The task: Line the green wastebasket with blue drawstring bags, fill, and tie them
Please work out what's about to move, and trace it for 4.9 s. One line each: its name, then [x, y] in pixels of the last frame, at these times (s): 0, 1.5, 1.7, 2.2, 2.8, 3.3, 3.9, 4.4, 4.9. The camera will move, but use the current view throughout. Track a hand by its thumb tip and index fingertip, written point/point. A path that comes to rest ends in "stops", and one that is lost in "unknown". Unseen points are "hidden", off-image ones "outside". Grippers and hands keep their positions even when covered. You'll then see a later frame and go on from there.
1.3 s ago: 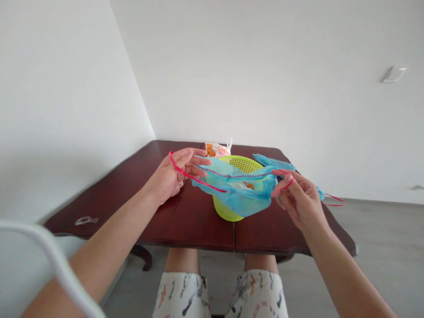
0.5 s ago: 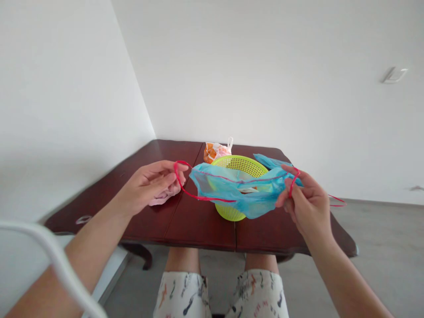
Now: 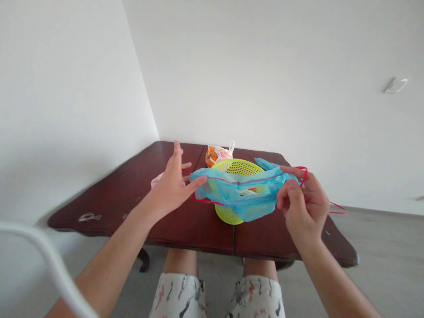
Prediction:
blue drawstring bag: [242, 193] [242, 215] [243, 212] [238, 195] [231, 187] [231, 183] [240, 193] [240, 183] [241, 183]
left hand: [207, 178]/[181, 138] [268, 194]/[258, 198] [273, 186]/[248, 196] [242, 145]/[249, 165] [233, 146]/[246, 159] [227, 161]/[233, 157] [243, 177]/[270, 159] [211, 148]/[220, 172] [211, 171]/[215, 186]
right hand: [287, 175]/[279, 170] [254, 187]/[250, 193] [266, 176]/[256, 172] [259, 175]/[258, 181] [245, 186]/[238, 185] [237, 194]/[232, 183] [242, 163]/[234, 161] [272, 148]/[264, 157] [272, 155]/[266, 162]

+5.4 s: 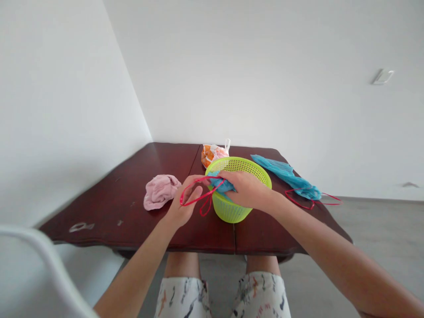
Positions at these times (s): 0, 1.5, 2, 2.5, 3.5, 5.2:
blue drawstring bag: [222, 183] [272, 154] [297, 196] stops
blue drawstring bag: [289, 176] [289, 176] [299, 179] [312, 162] [248, 178] [256, 148]
left hand: [203, 188]/[208, 186] [218, 202]/[215, 188] [185, 202]/[187, 193] [185, 197]/[189, 198] [214, 174]/[219, 165] [233, 96]/[229, 114]
right hand: [223, 188]/[217, 183] [284, 205]/[276, 193] [298, 188]/[306, 184] [331, 156]/[327, 163] [237, 156]/[245, 154] [308, 120]/[313, 127]

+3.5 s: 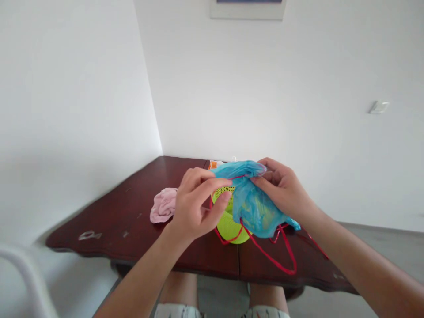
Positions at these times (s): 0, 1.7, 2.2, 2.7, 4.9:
blue drawstring bag: [255, 196] [261, 170] [265, 171] [269, 178] [234, 196]
left hand: [225, 191]/[230, 184] [243, 129]/[238, 141] [237, 140]/[230, 144] [235, 147]/[228, 151] [213, 192]/[211, 178]
right hand: [245, 177]/[251, 174] [306, 147]/[311, 153] [314, 152]/[315, 152] [309, 162]/[307, 166] [231, 201]/[232, 198]

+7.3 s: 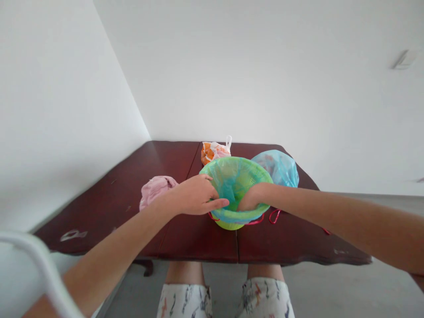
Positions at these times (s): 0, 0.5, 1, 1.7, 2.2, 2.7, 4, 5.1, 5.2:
blue drawstring bag: [235, 185] [234, 193] [235, 192] [237, 196] [237, 196] [237, 196] [237, 196] [237, 195] [241, 194]
white and orange plastic bag: [215, 152] [215, 152] [215, 152] [207, 130] [202, 116] [252, 168] [239, 184] stops
left hand: [230, 205]/[210, 213] [228, 236]/[208, 216] [218, 213]/[224, 195] unknown

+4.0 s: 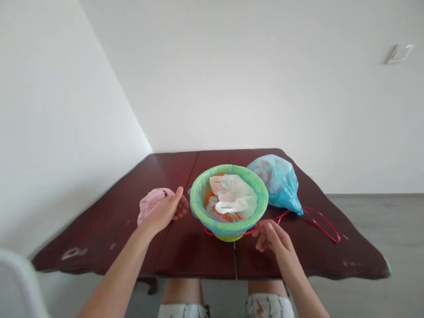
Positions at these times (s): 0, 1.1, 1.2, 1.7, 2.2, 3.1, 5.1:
blue drawstring bag: [229, 205] [229, 206] [232, 204] [230, 206] [229, 206] [230, 196] [237, 185]
left hand: [185, 186]/[185, 207] [198, 218]/[200, 220] [198, 218]/[201, 221] [203, 225]/[207, 226] [193, 221]/[201, 218] [189, 183]/[189, 192] [211, 159]/[212, 160]
right hand: [267, 223]/[259, 232] [258, 225]/[256, 231] [259, 224]/[255, 232] [256, 231]/[253, 233] [260, 227]/[262, 233] [271, 193]/[275, 203] [261, 166]/[263, 163]

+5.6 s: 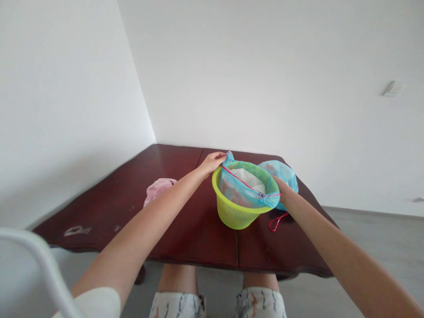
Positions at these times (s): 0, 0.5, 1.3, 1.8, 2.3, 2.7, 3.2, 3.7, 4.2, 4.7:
blue drawstring bag: [246, 185] [247, 179] [249, 183] [250, 184] [246, 188] [245, 186] [249, 189] [254, 194] [246, 190] [236, 188]
left hand: [229, 157]/[228, 158] [226, 153]/[223, 155] [224, 177]/[227, 171] [209, 167]/[205, 168] [205, 145]/[208, 161] [227, 132]/[210, 157] [239, 133]/[236, 140] [274, 163]/[266, 163] [246, 138]/[253, 147] [228, 135]/[241, 137]
right hand: [261, 169]/[259, 170] [271, 163]/[273, 164] [288, 195]/[285, 190] [311, 191]/[312, 194] [303, 172]/[305, 186] [271, 161]/[271, 167] [253, 149]/[259, 159] [251, 142]/[255, 153] [259, 146]/[256, 156] [245, 167]/[247, 178]

